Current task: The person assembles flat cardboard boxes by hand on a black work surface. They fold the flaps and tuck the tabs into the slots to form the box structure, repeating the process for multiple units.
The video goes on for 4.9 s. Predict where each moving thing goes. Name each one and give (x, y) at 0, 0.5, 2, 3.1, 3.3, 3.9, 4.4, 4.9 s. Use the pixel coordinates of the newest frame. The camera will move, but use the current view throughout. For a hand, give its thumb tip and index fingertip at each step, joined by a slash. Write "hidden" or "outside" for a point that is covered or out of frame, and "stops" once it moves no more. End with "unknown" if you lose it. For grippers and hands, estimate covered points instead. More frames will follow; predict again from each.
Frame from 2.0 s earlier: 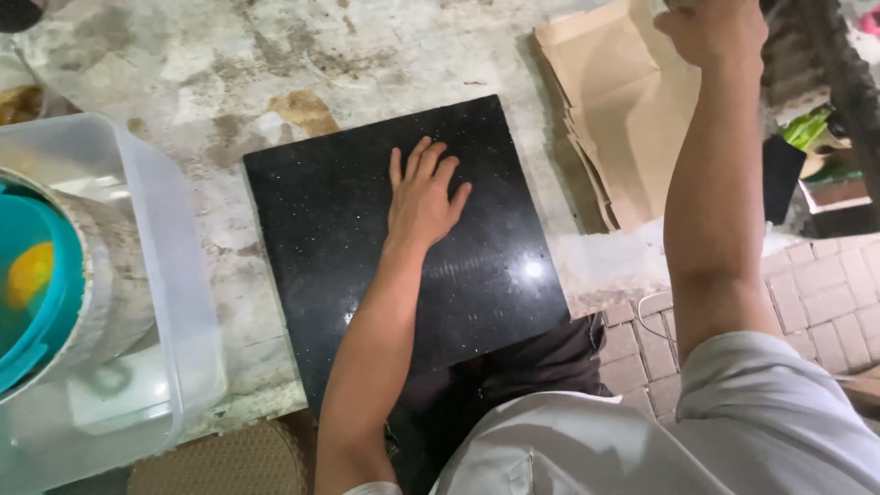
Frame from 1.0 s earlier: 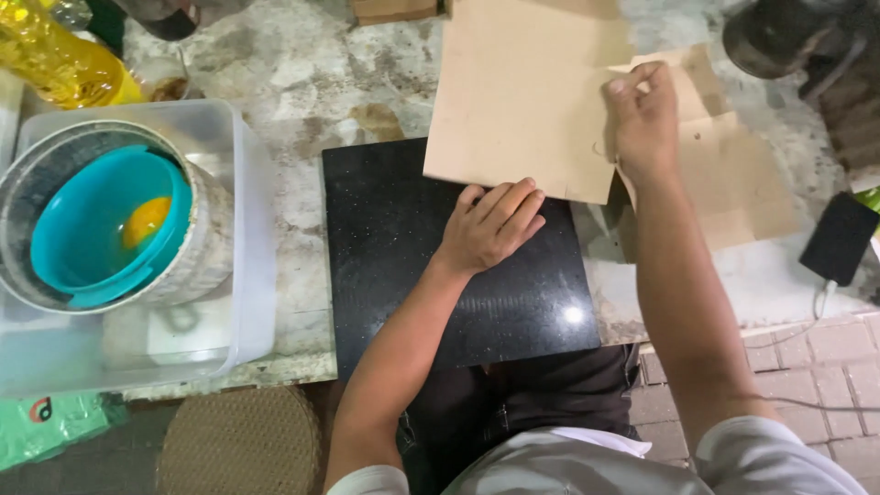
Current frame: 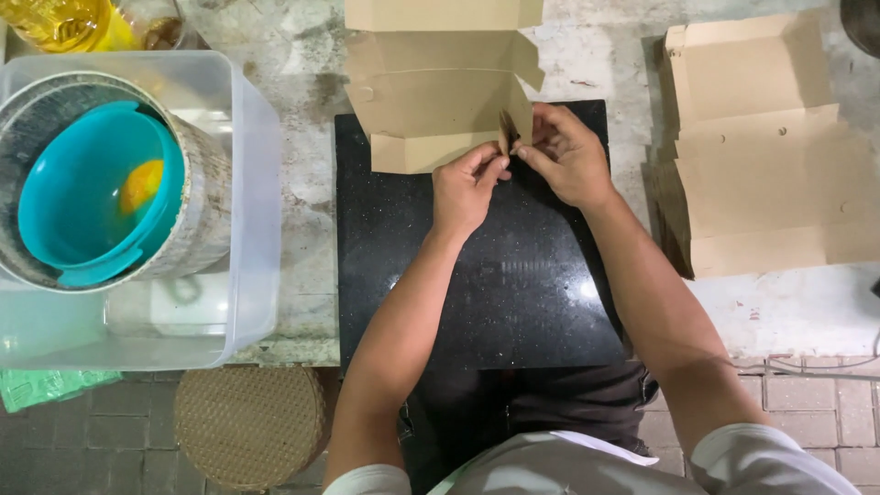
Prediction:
brown cardboard folding box: (443, 80) (445, 83) (520, 81) (515, 76) (504, 78) (481, 114) (404, 134) (436, 154)
left hand: (506, 159)/(509, 148) (508, 160)/(507, 140) (455, 141)/(457, 131) (502, 155)/(491, 152) (473, 153)/(461, 156) (468, 141)/(453, 122) (450, 135)/(442, 119) (502, 154)/(498, 148)
right hand: (517, 147)/(526, 108) (516, 155)/(530, 111) (482, 199)/(490, 150) (499, 165)/(484, 140) (497, 174)/(471, 149) (506, 164)/(554, 98) (486, 170)/(498, 167) (512, 145)/(518, 154)

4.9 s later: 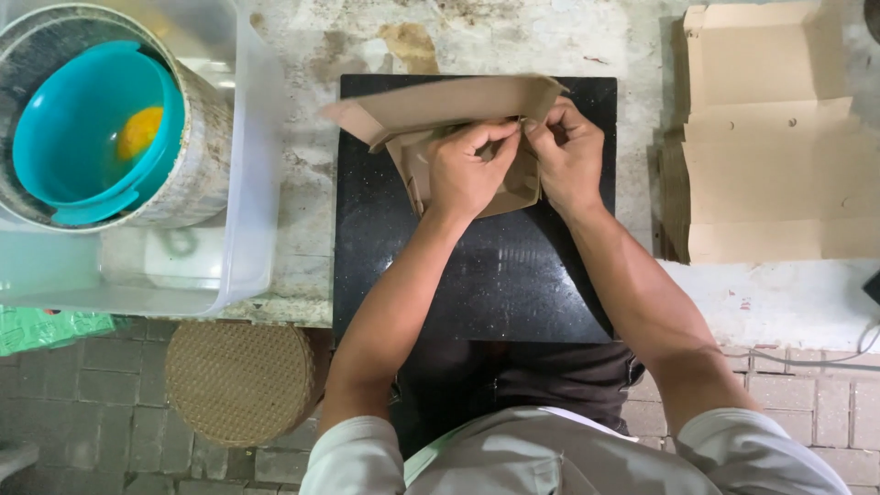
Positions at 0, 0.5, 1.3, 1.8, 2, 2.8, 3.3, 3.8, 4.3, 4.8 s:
brown cardboard folding box: (454, 127) (444, 143) (533, 116) (531, 63) (556, 74) (582, 136) (595, 149) (548, 78) (538, 108) (508, 120)
left hand: (524, 129)/(521, 123) (502, 124)/(502, 124) (480, 109)/(455, 61) (516, 111)/(517, 93) (523, 147)/(554, 115) (535, 135)/(533, 135) (537, 137)/(538, 136) (530, 131)/(528, 119) (473, 102)/(467, 65) (468, 104)/(443, 69)
right hand: (533, 123)/(538, 133) (536, 120)/(517, 113) (589, 93)/(581, 62) (581, 186)/(580, 70) (587, 94)/(587, 98) (584, 123)/(563, 110) (620, 143)/(606, 126) (622, 108)/(620, 83) (606, 103)/(601, 64) (564, 102)/(562, 111)

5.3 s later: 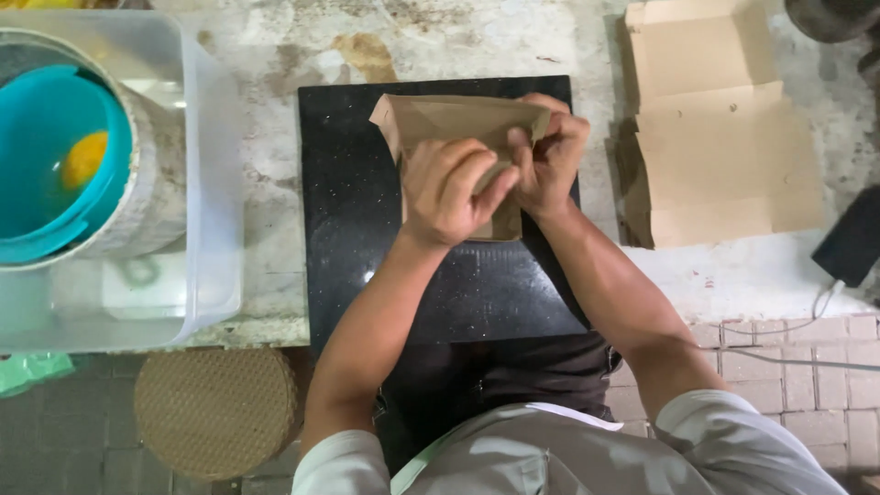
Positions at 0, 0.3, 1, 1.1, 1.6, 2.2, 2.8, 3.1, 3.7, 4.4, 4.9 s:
brown cardboard folding box: (461, 144) (394, 173) (399, 140) (400, 137) (397, 141) (509, 125) (513, 99) (530, 89) (532, 92) (513, 92) (440, 87)
left hand: (518, 173)/(491, 159) (496, 150)/(494, 149) (495, 133)/(497, 139) (498, 135)/(498, 138) (490, 134)/(502, 128) (445, 114)/(462, 95) (479, 127)/(475, 126) (490, 142)/(487, 133) (488, 139)/(485, 133) (494, 139)/(494, 128) (377, 100)/(353, 67)
right hand: (519, 129)/(528, 136) (489, 156)/(496, 148) (509, 133)/(506, 130) (507, 135)/(504, 129) (497, 143)/(499, 113) (588, 91)/(572, 91) (501, 135)/(514, 131) (513, 134)/(512, 129) (505, 141)/(510, 126) (501, 143)/(492, 129) (509, 109)/(515, 82)

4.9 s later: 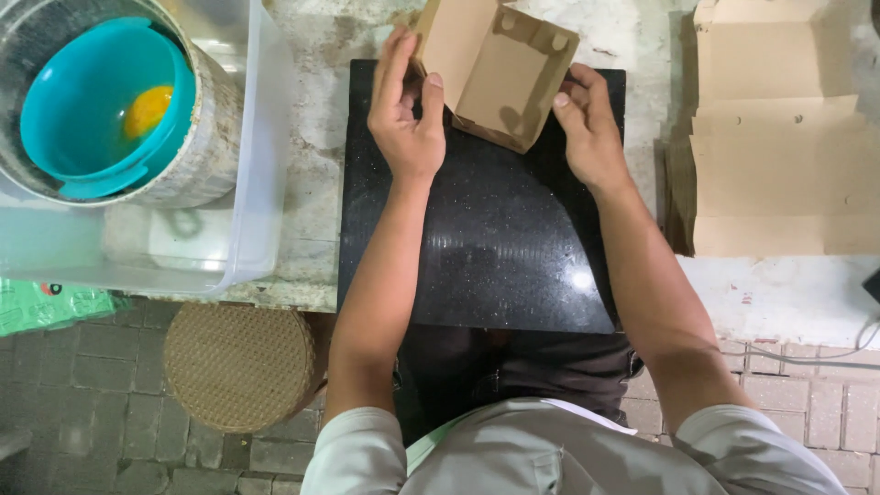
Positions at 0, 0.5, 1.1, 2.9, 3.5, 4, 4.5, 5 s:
brown cardboard folding box: (495, 69) (531, 69) (538, 45) hidden hidden hidden hidden hidden
brown cardboard folding box: (787, 131) (787, 131) (787, 131) (787, 131) (791, 121) outside (515, 2) outside
left hand: (431, 76)/(413, 40) (491, 102)/(479, 67) (538, 126)/(509, 103) (553, 128)/(545, 104) (548, 137)/(546, 110) (547, 130)/(549, 95) (562, 153)/(554, 118) (501, 110)/(497, 112)
right hand: (562, 98)/(570, 71) (541, 134)/(563, 75) (560, 130)/(546, 75) outside (859, 144)/outside outside (593, 34)/(596, 46) (533, 80)/(538, 53)

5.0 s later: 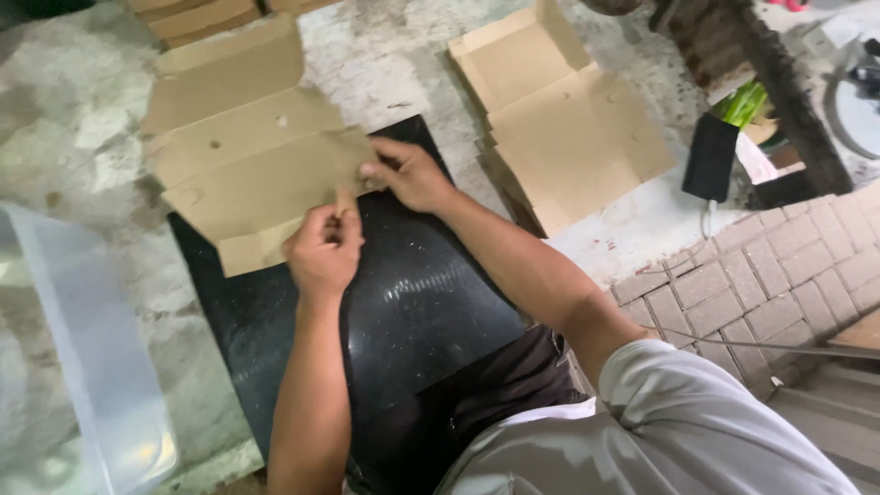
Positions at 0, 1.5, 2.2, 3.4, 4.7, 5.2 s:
brown cardboard folding box: (254, 148) (241, 130) (306, 108) (307, 81) (300, 80) (284, 139)
left hand: (347, 211)/(344, 214) (347, 197)/(348, 187) (298, 189)/(298, 195) (345, 190)/(313, 164) (350, 182)/(313, 165) (285, 212)/(273, 216)
right hand: (362, 170)/(354, 148) (350, 214)/(353, 201) (404, 117)/(420, 87) (358, 188)/(351, 176) (350, 207)/(328, 169) (384, 132)/(389, 111)

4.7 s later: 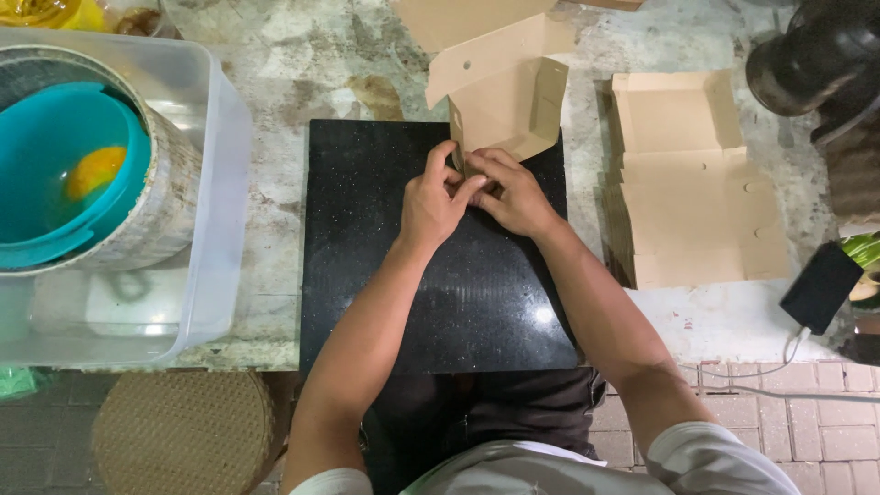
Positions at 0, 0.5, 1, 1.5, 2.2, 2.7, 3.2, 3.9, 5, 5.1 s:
brown cardboard folding box: (495, 71) (444, 113) (433, 135) (401, 159) (421, 150) (421, 151) (421, 151) (466, 105) (542, 189) (541, 189)
left hand: (480, 175)/(456, 147) (405, 175)/(396, 174) (422, 150)/(419, 140) (463, 154)/(436, 136) (476, 176)/(477, 175) (479, 181)/(485, 180) (471, 179)/(479, 173) (420, 138)/(410, 123) (483, 174)/(486, 165) (486, 173)/(489, 167)
right hand: (465, 196)/(463, 155) (533, 145)/(546, 129) (486, 175)/(510, 120) (458, 209)/(452, 172) (489, 163)/(490, 170) (489, 169)/(495, 174) (484, 172)/(483, 162) (525, 138)/(543, 154) (527, 145)/(528, 146) (530, 145)/(532, 146)

